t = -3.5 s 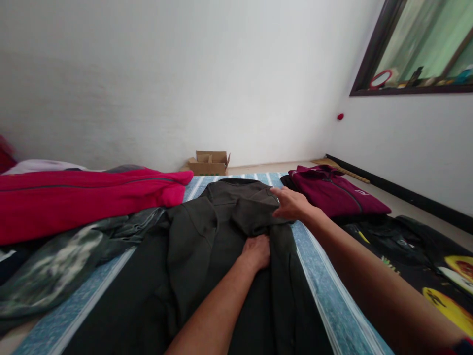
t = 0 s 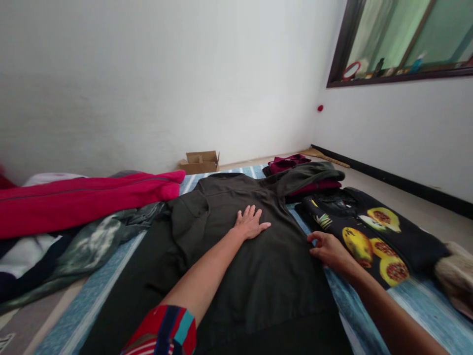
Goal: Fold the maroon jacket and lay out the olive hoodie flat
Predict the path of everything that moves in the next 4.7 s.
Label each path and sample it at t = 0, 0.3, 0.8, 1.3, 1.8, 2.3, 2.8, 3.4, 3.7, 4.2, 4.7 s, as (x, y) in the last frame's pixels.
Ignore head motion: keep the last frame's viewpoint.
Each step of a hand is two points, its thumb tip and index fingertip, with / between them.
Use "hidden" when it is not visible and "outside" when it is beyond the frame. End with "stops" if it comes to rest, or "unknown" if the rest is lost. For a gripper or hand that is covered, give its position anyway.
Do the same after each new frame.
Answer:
olive hoodie: (236, 251) (233, 262) (230, 261) (218, 269) (224, 266) (227, 264) (229, 268) (231, 276) (230, 276) (227, 274) (224, 274)
left hand: (271, 223)/(261, 211) (272, 245)/(264, 229) (271, 261)/(259, 238) (258, 277)/(248, 252) (236, 281)/(231, 260) (229, 311)/(231, 286) outside/(173, 352) outside outside outside outside
right hand: (312, 251)/(307, 244) (312, 262)/(311, 248) (313, 261)/(312, 254) (280, 280)/(280, 260) (282, 282)/(286, 259) (297, 280)/(297, 265) (353, 316)/(347, 304) outside outside outside outside

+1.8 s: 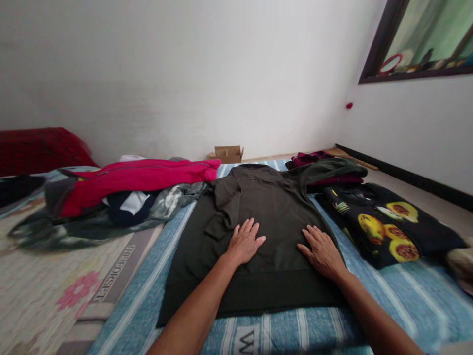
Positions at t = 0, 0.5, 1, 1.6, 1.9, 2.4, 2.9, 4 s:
olive hoodie: (255, 227) (258, 223) (261, 224) (262, 230) (261, 230) (259, 229) (257, 228) (266, 232)
left hand: (263, 238)/(258, 225) (260, 253)/(260, 240) (219, 276)/(225, 266) (239, 339)/(250, 326) (243, 340)/(255, 329) (243, 329)/(251, 320) (245, 322)/(251, 310) (179, 257)/(182, 262)
right hand: (299, 245)/(303, 231) (312, 244)/(312, 236) (355, 265)/(352, 261) (306, 312)/(302, 306) (306, 312)/(301, 306) (307, 309)/(299, 302) (311, 302)/(303, 293) (346, 261)/(347, 267)

